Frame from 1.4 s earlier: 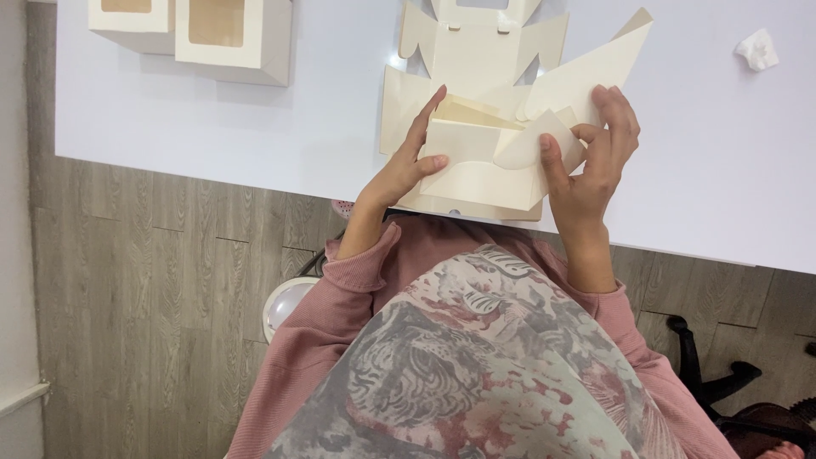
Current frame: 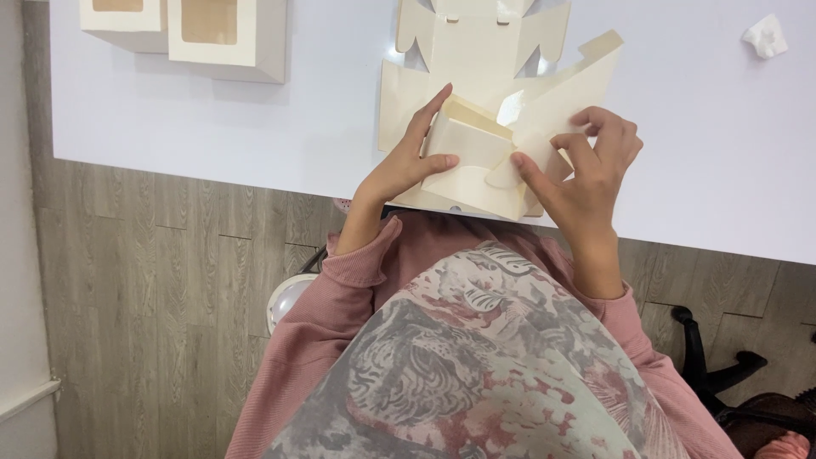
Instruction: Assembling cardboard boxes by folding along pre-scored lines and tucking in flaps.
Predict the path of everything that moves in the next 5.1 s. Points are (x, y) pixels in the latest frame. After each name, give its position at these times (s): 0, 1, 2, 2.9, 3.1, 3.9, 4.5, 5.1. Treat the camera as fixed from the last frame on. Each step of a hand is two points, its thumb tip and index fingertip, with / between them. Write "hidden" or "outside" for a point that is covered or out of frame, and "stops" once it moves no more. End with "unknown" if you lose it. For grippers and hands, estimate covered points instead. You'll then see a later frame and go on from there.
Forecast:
cream cardboard box with window lid: (485, 153) (483, 141) (491, 142) (497, 135) (493, 139) (506, 156) (508, 155) (505, 163)
left hand: (459, 158)/(447, 81) (474, 129)/(468, 123) (397, 104)/(417, 100) (476, 137)/(439, 76) (478, 142)/(445, 85) (472, 150)/(480, 87) (485, 161)/(457, 143) (516, 178)/(488, 161)
right hand: (515, 148)/(557, 151) (502, 148)/(522, 129) (506, 176)/(512, 176) (523, 135)/(530, 90) (522, 133)/(511, 112) (544, 163)/(567, 173) (525, 159)/(551, 173) (510, 164)/(523, 173)

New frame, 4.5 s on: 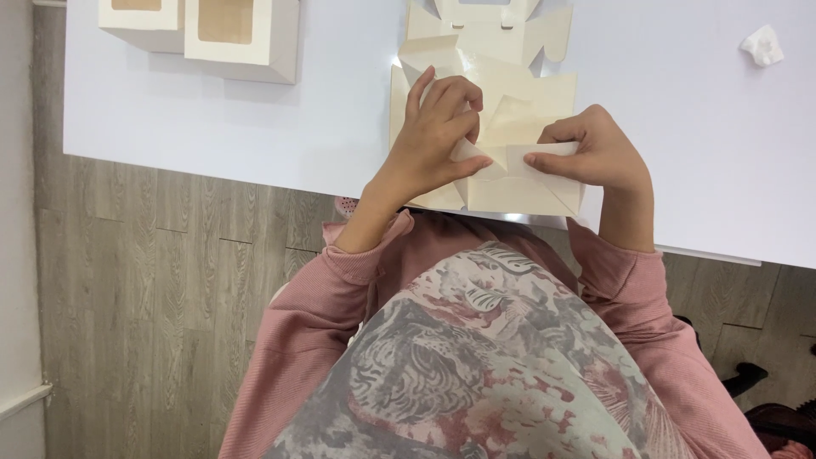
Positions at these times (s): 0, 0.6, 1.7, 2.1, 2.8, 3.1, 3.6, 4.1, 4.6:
cream cardboard box with window lid: (513, 153) (510, 161) (488, 118) (481, 120) (483, 117) (475, 125) (480, 145) stops
left hand: (490, 159)/(464, 140) (521, 175)/(494, 158) (441, 122)/(429, 81) (409, 118)/(399, 76) (443, 105)/(431, 57) (459, 124)/(434, 63) (441, 155)/(429, 87) (412, 138)/(437, 77) (425, 107)/(420, 68)
right hand: (529, 158)/(554, 172) (515, 162)/(528, 171) (442, 167)/(451, 152) (581, 78)/(642, 40) (529, 84)/(531, 35) (561, 114)/(520, 62) (592, 127)/(528, 75) (555, 108)/(536, 69) (555, 77)/(524, 61)

